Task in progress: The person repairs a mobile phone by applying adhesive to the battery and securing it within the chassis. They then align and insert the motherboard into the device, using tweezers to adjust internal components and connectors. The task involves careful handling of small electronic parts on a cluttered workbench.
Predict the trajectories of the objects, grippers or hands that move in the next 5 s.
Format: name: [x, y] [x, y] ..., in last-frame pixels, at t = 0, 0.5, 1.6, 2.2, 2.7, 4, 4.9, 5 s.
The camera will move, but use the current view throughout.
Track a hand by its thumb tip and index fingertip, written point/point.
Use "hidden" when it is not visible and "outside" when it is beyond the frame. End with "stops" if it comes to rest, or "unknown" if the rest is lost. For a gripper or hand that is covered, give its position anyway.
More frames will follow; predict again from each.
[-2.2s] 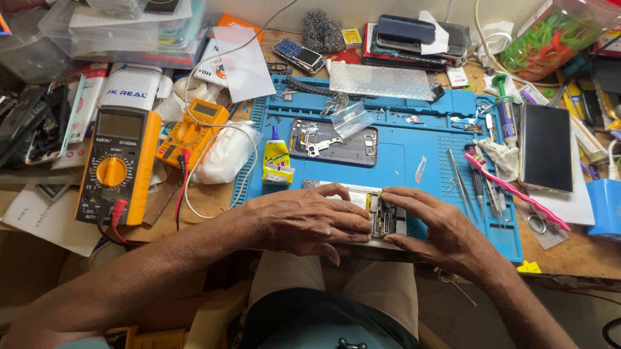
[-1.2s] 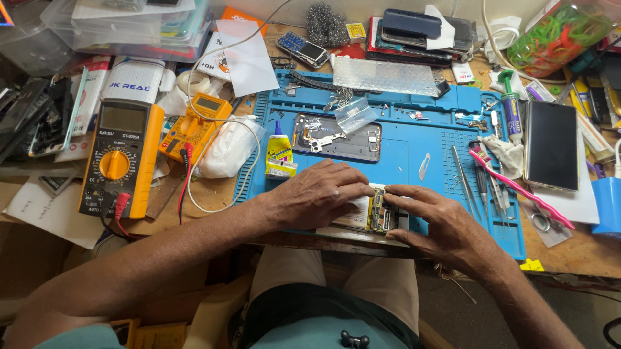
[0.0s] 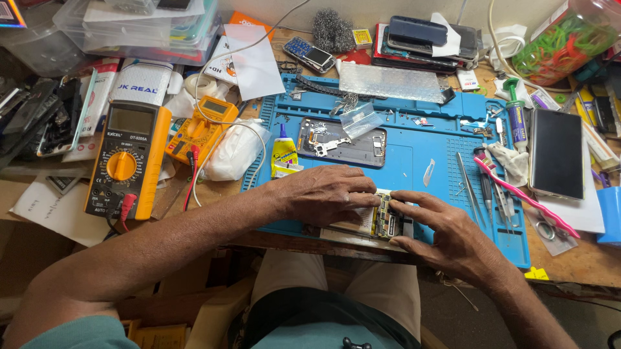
open phone chassis with battery: [361, 217] [361, 217] [358, 213] [348, 219] [349, 200] [346, 197] [365, 205] [367, 205]
phone motherboard: [387, 216] [387, 216] [388, 214] [376, 212] [378, 193] [373, 191] [394, 192] [395, 189]
metal tweezers: [469, 187] [469, 187] [469, 187] [469, 187] [497, 179] [405, 197] [422, 230] [422, 230]
left hand: [355, 224]/[380, 203] [356, 226]/[383, 210] [352, 240]/[372, 190] [348, 243]/[355, 191] [351, 227]/[372, 190] [349, 225]/[367, 195] [371, 231]/[371, 171] [375, 232]/[374, 169]
right hand: [397, 245]/[386, 201] [399, 245]/[392, 204] [408, 238]/[406, 206] [461, 222]/[469, 205] [485, 202]/[480, 194] [401, 207]/[402, 192] [409, 196]/[404, 178] [406, 194]/[398, 177]

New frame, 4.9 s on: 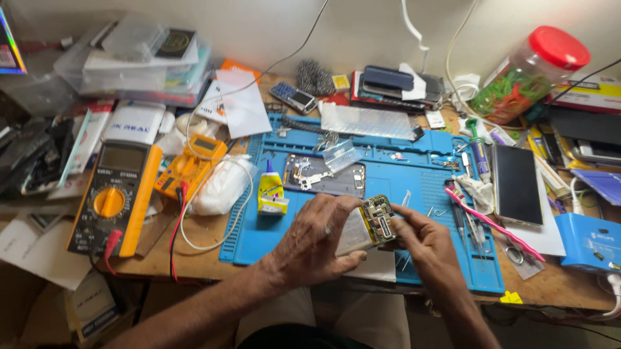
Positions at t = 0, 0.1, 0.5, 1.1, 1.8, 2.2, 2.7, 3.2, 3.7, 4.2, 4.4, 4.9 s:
open phone chassis with battery: [354, 231] [356, 231] [359, 251] [363, 247] [371, 246] [368, 248] [361, 246] [340, 236] [340, 236] [339, 238] stops
phone motherboard: [380, 218] [381, 216] [377, 214] [376, 211] [376, 209] [376, 211] [374, 211] [369, 218] [371, 220] [369, 222] stops
metal tweezers: [405, 262] [405, 262] [405, 262] [405, 262] [405, 262] [405, 262] [405, 262] [416, 220] [434, 232] [421, 256] stops
left hand: [360, 255]/[360, 199] [364, 257]/[362, 197] [366, 200]/[371, 203] [360, 206]/[364, 199] [356, 203]/[366, 197] [356, 201]/[368, 201] [356, 207]/[367, 197] [359, 206]/[370, 196] [360, 206]/[369, 198] [359, 209]/[367, 201] stops
right hand: [394, 222]/[389, 206] [391, 220]/[383, 204] [387, 213]/[374, 206] [389, 211]/[380, 201] [392, 210]/[387, 195] [395, 211]/[389, 200] [413, 213]/[412, 195] [420, 243]/[425, 217] [426, 238]/[431, 231] [403, 255]/[414, 250] [406, 255]/[419, 250] [406, 257]/[420, 249]

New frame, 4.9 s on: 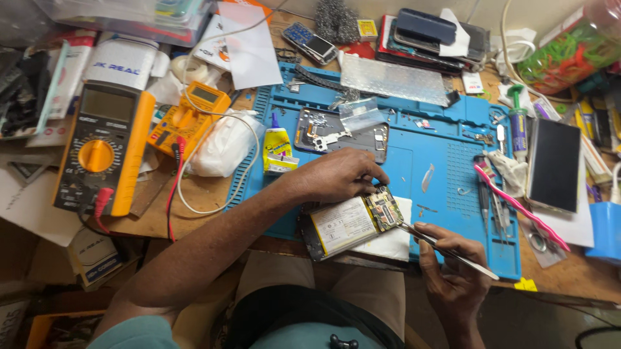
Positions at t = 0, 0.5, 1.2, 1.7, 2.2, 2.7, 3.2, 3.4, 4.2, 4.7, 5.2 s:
metal tweezers: [449, 252] [445, 233] [407, 237] [406, 254] [404, 269] [400, 269] [399, 270] [401, 270] [422, 257] [489, 258] [427, 259]
left hand: [375, 193]/[386, 185] [377, 192]/[386, 185] [374, 189]/[391, 186] [373, 195]/[388, 189] [371, 186]/[384, 180] [348, 262]/[350, 194] [340, 258]/[345, 202] [340, 259]/[346, 200] [338, 254]/[365, 209] [351, 261]/[375, 214] [349, 260]/[375, 214]
right hand: [423, 246]/[442, 240] [432, 234]/[431, 219] [412, 234]/[386, 214] [419, 235]/[389, 215] [414, 239]/[391, 215] [406, 263]/[386, 217] [413, 276]/[381, 221] [413, 279]/[381, 221] [407, 230]/[394, 210] [538, 254]/[459, 247] [401, 258]/[404, 243]

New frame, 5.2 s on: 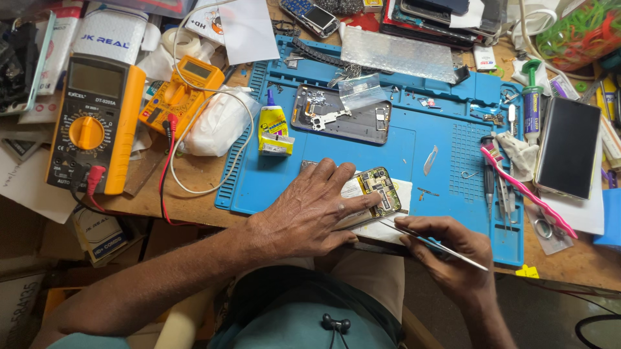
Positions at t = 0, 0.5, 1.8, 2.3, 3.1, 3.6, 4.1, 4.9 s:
open phone chassis with battery: [355, 199] [353, 200] [358, 198] [359, 201] [359, 201] [358, 200] [365, 203] [367, 204]
phone motherboard: [381, 191] [380, 192] [385, 188] [388, 191] [388, 194] [387, 195] [395, 197] [396, 197]
metal tweezers: [434, 244] [429, 208] [419, 178] [412, 180] [418, 184] [419, 195] [431, 268] [412, 268]
left hand: [353, 243]/[381, 197] [352, 243]/[380, 200] [352, 239]/[386, 197] [349, 239]/[385, 202] [349, 239]/[386, 198] [349, 239]/[385, 197] [358, 234]/[386, 195] [358, 231]/[386, 194]
right hand: [407, 242]/[410, 228] [407, 222]/[402, 210] [411, 196]/[405, 193] [406, 200]/[399, 195] [410, 201]/[404, 194] [418, 207]/[413, 198] [409, 250]/[420, 240] [391, 252]/[404, 243]

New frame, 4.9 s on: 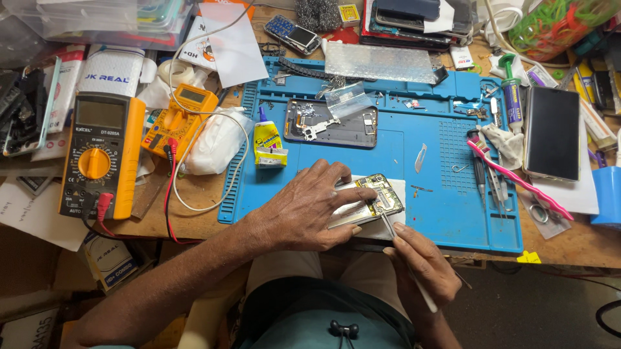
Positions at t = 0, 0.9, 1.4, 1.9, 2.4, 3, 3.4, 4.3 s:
open phone chassis with battery: [356, 205] [352, 204] [366, 205] [365, 234] [366, 234] [364, 230] stops
phone motherboard: [383, 195] [380, 196] [394, 183] [381, 194] [378, 193] [373, 189] stops
metal tweezers: [408, 263] [464, 214] [452, 182] stops
left hand: [350, 231]/[373, 193] [349, 234]/[373, 197] [374, 238]/[391, 181] [365, 192]/[367, 196] [363, 194]/[361, 197] [360, 193]/[360, 192] stops
right hand: [386, 249]/[396, 239] [458, 198]/[463, 206] [405, 197]/[397, 182] [391, 195]/[381, 193] [383, 197]/[377, 193] [384, 207]/[384, 176] [388, 206]/[385, 175] [385, 206]/[379, 181]

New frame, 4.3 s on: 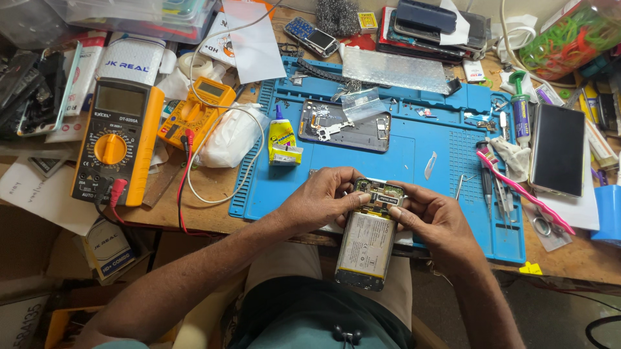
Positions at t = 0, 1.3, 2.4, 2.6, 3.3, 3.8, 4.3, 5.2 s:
open phone chassis with battery: [369, 236] [370, 236] [370, 234] [370, 235] [372, 232] [372, 232] [371, 232] [390, 213]
phone motherboard: [381, 196] [380, 199] [379, 197] [378, 197] [379, 193] [379, 192] [379, 192] [370, 179]
left hand: [368, 196]/[368, 194] [366, 198]/[368, 194] [361, 199]/[369, 189] [363, 200]/[372, 189] [364, 195]/[371, 190] [363, 195]/[369, 190] [364, 197]/[370, 190] [357, 177]/[361, 165]
right hand: [394, 213]/[388, 187] [375, 217]/[392, 175] [366, 208]/[373, 186] [366, 208]/[373, 185] [388, 205]/[392, 178] [387, 209]/[395, 177] [385, 205]/[388, 177] [383, 245]/[384, 181]

